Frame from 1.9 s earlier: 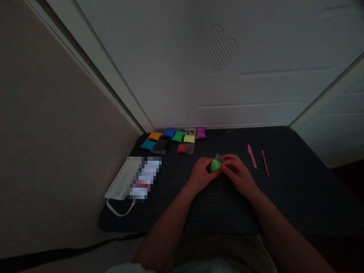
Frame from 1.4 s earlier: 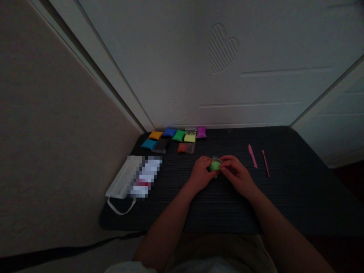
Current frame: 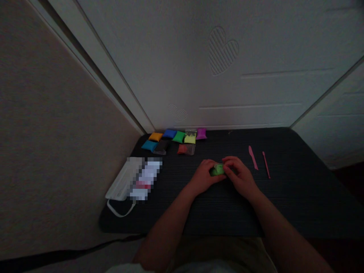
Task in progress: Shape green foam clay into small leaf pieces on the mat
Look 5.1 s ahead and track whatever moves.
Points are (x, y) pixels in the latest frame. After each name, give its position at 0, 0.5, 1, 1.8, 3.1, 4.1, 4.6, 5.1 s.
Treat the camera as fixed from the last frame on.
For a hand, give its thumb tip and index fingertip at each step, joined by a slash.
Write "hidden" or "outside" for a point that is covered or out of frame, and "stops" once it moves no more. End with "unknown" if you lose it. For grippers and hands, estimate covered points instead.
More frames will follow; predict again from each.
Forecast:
light green clay packet: (218, 169) (221, 172) (216, 178) (218, 173) (215, 175) (215, 173) stops
left hand: (226, 178)/(223, 168) (225, 176)/(226, 171) (224, 179)/(222, 176) (220, 170)/(224, 168) (224, 183)/(221, 182) (225, 181)/(222, 179) (225, 178)/(225, 171) (225, 181)/(222, 179)
right hand: (225, 168)/(223, 168) (229, 166)/(228, 168) (224, 175)/(222, 171) (227, 169)/(226, 170) (221, 176)/(220, 176) (221, 176)/(220, 177) (224, 172)/(223, 173) (224, 172)/(224, 174)

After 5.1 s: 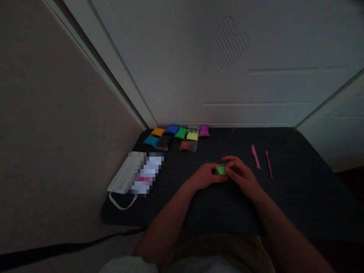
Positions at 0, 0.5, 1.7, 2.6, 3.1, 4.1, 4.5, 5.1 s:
left hand: (228, 179)/(225, 177) (229, 181)/(228, 176) (225, 170)/(228, 168) (221, 164)/(222, 162) (222, 165)/(222, 167) (219, 161)/(218, 161) (219, 161)/(215, 162) (225, 169)/(222, 162)
right hand: (227, 170)/(227, 172) (228, 170)/(227, 173) (227, 168)/(224, 163) (225, 169)/(220, 164) (225, 168)/(223, 166) (222, 171)/(220, 161) (225, 175)/(219, 162) (228, 167)/(224, 159)

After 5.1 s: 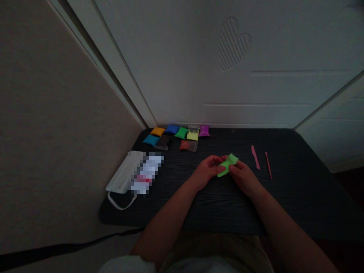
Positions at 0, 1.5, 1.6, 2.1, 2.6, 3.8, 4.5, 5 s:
light green clay packet: (227, 165) (225, 170) (225, 170) (227, 169) (218, 163) (215, 165) (215, 163) (209, 159)
lump of green foam clay: hidden hidden hidden hidden hidden hidden (225, 163) (237, 158)
left hand: (226, 169)/(223, 162) (222, 164)/(228, 164) (223, 165)/(229, 165) (224, 165)/(229, 164) (220, 161)/(220, 160) (221, 167)/(219, 164) (221, 165)/(219, 163) (214, 159)/(211, 159)
right hand: (229, 167)/(225, 159) (227, 174)/(222, 160) (227, 173)/(223, 160) (227, 167)/(225, 163) (232, 162)/(230, 157) (225, 170)/(224, 161) (224, 167)/(224, 162) (240, 157)/(241, 155)

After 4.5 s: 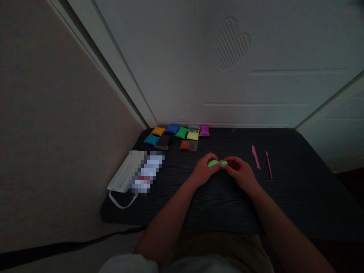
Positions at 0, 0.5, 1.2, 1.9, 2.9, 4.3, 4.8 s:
light green clay packet: (214, 163) (209, 159) (212, 162) (211, 165) (210, 164) (207, 160) (204, 156)
lump of green foam clay: (224, 163) (236, 157) (233, 166) (248, 161) (249, 169) (248, 162) (237, 159)
left hand: (220, 164)/(219, 163) (213, 159)/(211, 159) (217, 162)/(215, 162) (214, 163)/(213, 163) (214, 161)/(212, 161) (209, 155)/(207, 156) (204, 151)/(203, 152)
right hand: (224, 166)/(224, 161) (239, 157)/(241, 155) (226, 166)/(224, 164) (249, 153)/(247, 155) (247, 160)/(247, 165) (244, 156)/(244, 168) (244, 156)/(235, 159)

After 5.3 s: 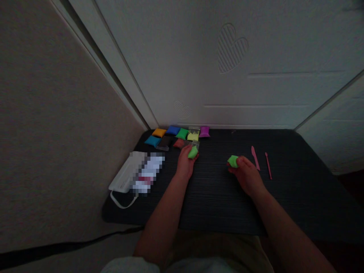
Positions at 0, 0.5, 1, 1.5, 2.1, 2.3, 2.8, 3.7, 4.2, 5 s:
light green clay packet: (193, 151) (205, 149) (203, 147) (200, 145) stops
lump of green foam clay: (233, 162) (235, 159) (235, 157) (218, 159) (218, 163) (218, 161) (216, 162) (216, 164) (213, 163) (213, 163)
left hand: (191, 147)/(193, 146) (206, 153)/(211, 147) (214, 149)/(214, 138) (215, 160)/(219, 160) (215, 160)/(219, 159) (219, 163)/(220, 158) (217, 162)/(220, 161) (217, 164)/(215, 161) (212, 161)/(216, 157) (215, 158)/(218, 156)
right hand: (237, 160)/(236, 163) (239, 158)/(235, 153) (239, 156)/(233, 152) (221, 162)/(219, 158) (223, 162)/(223, 161) (224, 161)/(224, 162) (220, 168)/(219, 155) (219, 169)/(217, 164) (218, 167)/(215, 163) (219, 167)/(218, 156)

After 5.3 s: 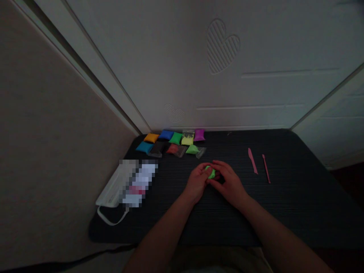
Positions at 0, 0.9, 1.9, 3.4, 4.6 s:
lump of green foam clay: (210, 172) (210, 172) (210, 178) (213, 172) (241, 169)
left hand: (213, 168)/(214, 165) (214, 172)/(213, 169) (210, 166)/(218, 169) (212, 171)/(213, 169) (224, 171)/(225, 166)
right hand: (211, 181)/(210, 166) (215, 178)/(212, 172) (212, 182)/(207, 175) (220, 174)/(216, 168) (238, 158)/(239, 164)

